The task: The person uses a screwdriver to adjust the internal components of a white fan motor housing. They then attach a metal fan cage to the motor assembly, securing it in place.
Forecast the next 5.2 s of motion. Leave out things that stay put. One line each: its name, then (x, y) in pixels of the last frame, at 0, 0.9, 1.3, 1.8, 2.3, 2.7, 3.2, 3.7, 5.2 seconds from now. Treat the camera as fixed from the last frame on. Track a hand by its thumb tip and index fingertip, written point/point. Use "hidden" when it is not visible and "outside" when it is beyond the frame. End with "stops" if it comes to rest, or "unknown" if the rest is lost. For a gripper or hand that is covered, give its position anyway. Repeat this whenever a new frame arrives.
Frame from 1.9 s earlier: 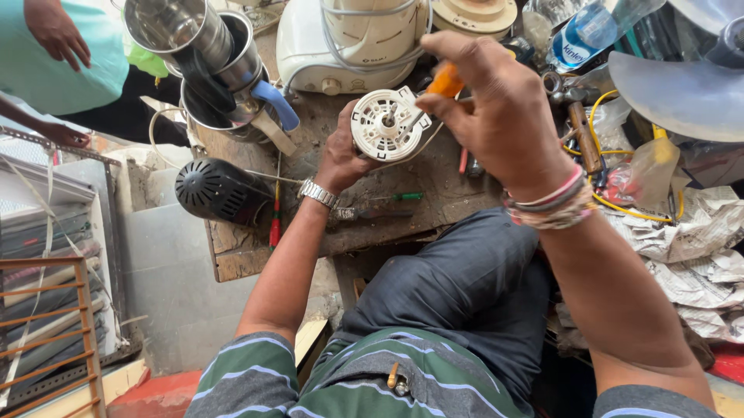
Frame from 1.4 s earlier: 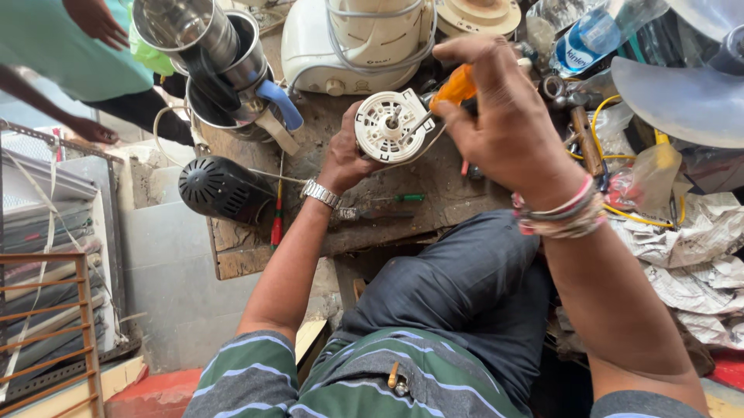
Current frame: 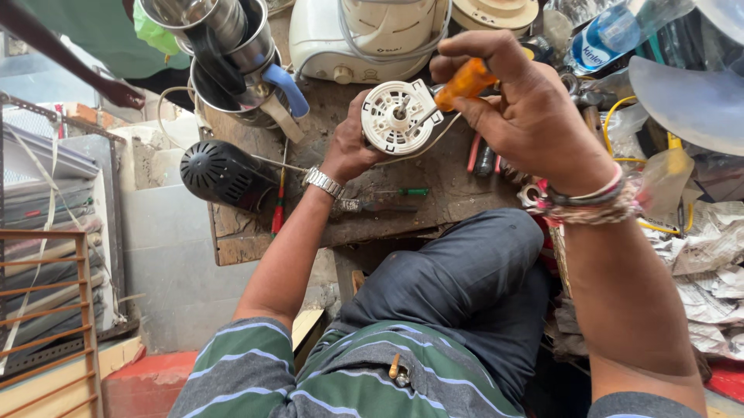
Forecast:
orange-handled screwdriver: (453, 93) (455, 86) (452, 91) (458, 88) (454, 94) (453, 95) (462, 86) (455, 94) (453, 76)
right hand: (451, 99)/(459, 47) (444, 98)/(450, 45) (442, 104)/(445, 49) (434, 96)/(454, 36) (441, 97)/(453, 42) (438, 114)/(453, 50) (440, 100)/(455, 38) (443, 101)/(451, 45) (432, 84)/(459, 30)

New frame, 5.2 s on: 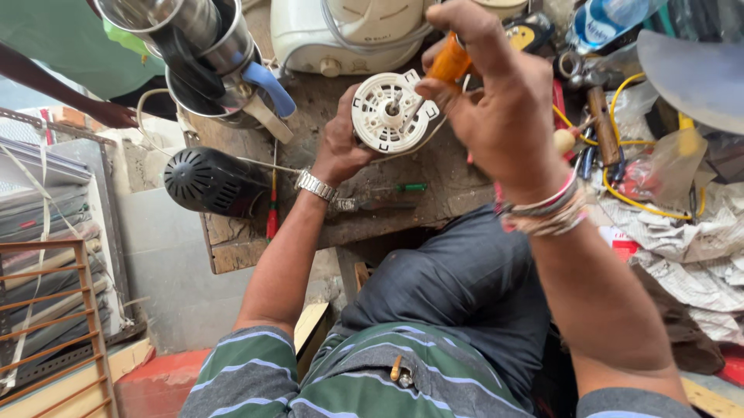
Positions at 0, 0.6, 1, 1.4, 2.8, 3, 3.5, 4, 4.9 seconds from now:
orange-handled screwdriver: (441, 72) (432, 87) (446, 96) (527, 110) (514, 126) stops
dark knife-like tool with metal band: (373, 204) (373, 204) (373, 204) (373, 204) (373, 204) (373, 204) (357, 221) (345, 234) (330, 227)
right hand: (416, 83)/(442, 26) (423, 93)/(428, 45) (441, 101)/(457, 52) (503, 150)/(495, 144) (400, 189)/(406, 181) (390, 217)/(389, 205) (392, 235)/(385, 229) (373, 229)/(370, 225) (326, 209)/(330, 203)

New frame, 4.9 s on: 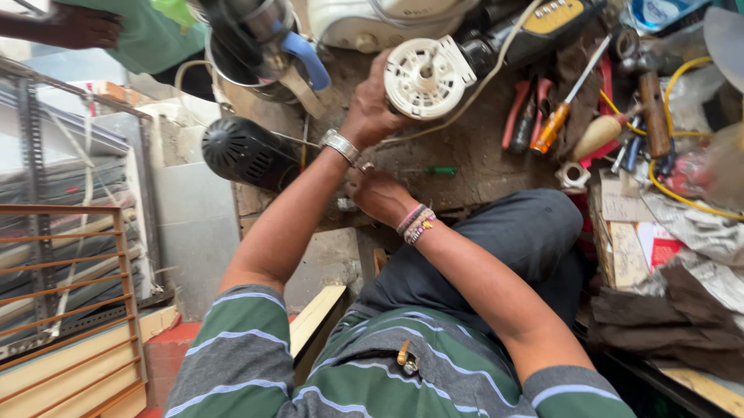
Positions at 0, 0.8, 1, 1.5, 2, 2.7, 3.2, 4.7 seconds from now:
orange-handled screwdriver: (563, 108) (563, 108) (563, 108) (563, 108) (563, 108) (563, 108) (563, 108) (506, 27)
dark knife-like tool with metal band: (352, 203) (372, 195) stops
right hand: (349, 184)/(353, 179) (471, 108)/(469, 95) (455, 40)/(452, 29) (424, 66)/(418, 52) (420, 61)/(421, 53) (417, 61)/(423, 52) (558, 52)/(549, 47) (511, 22)/outside

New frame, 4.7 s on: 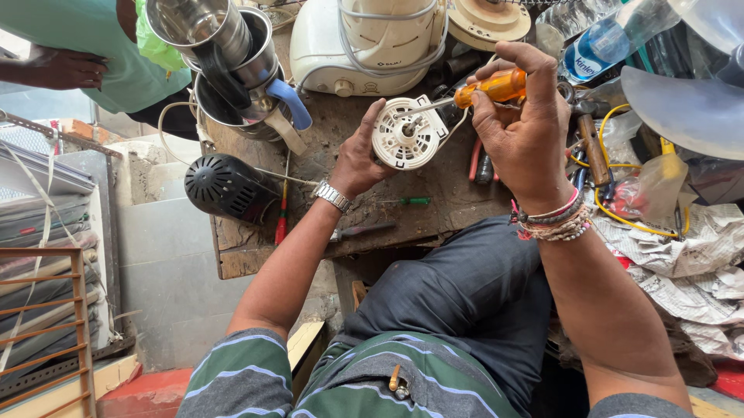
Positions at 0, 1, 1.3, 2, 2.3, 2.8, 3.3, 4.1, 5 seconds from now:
orange-handled screwdriver: (471, 95) (442, 76) (438, 74) (441, 60) (444, 58) (445, 63) (444, 62) (436, 70) (437, 71)
right hand: (474, 92)/(501, 57) (453, 60)/(450, 42) (434, 63)/(466, 34) (419, 75)/(437, 6) (417, 76)/(440, 8) (424, 70)/(441, 13) (425, 74)/(441, 10) (427, 84)/(434, 28) (417, 85)/(430, 26)

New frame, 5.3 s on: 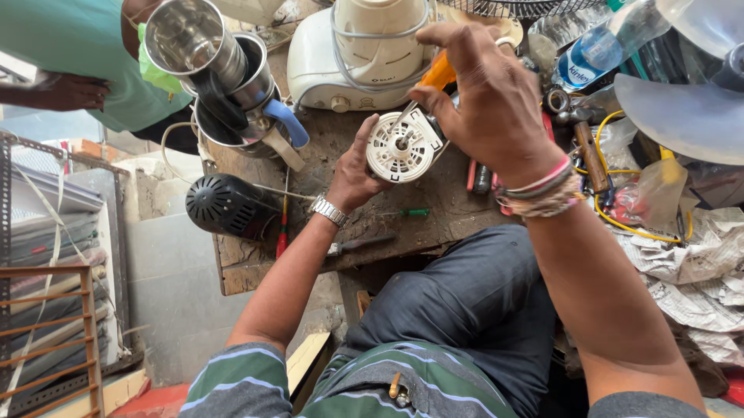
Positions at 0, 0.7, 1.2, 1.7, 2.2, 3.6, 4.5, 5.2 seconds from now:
orange-handled screwdriver: (431, 80) (427, 81) (420, 78) (429, 79) (419, 95) (457, 93) (465, 142) (453, 137)
right hand: (414, 93)/(428, 36) (413, 91)/(418, 35) (412, 85)/(413, 31) (452, 80)/(443, 73) (443, 86)/(425, 63) (463, 98)/(470, 76) (482, 150)/(472, 130) (448, 133)/(473, 119)

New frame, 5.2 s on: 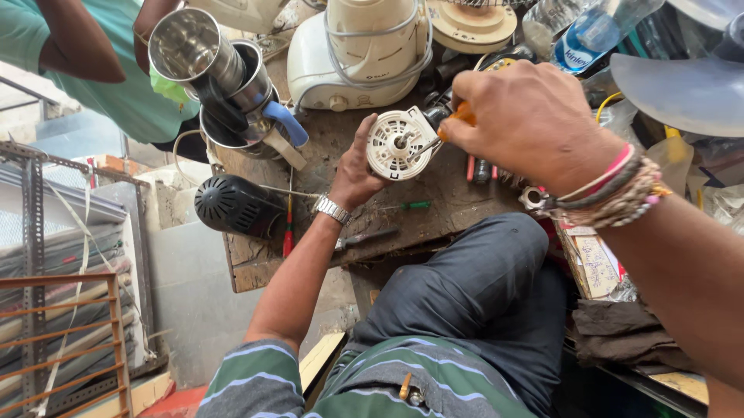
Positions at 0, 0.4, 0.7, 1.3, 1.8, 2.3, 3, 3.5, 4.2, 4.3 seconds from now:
orange-handled screwdriver: (450, 128) (476, 107) (474, 109) (452, 100) (565, 138) (514, 139) stops
right hand: (444, 123)/(469, 109) (485, 106)/(497, 80) (482, 112)/(484, 91) (462, 100)/(461, 77) (577, 155)/(590, 127) (482, 184)/(481, 158) (428, 127)/(436, 107) (420, 178)/(432, 151) (396, 133)/(397, 113) (398, 133)/(398, 116)

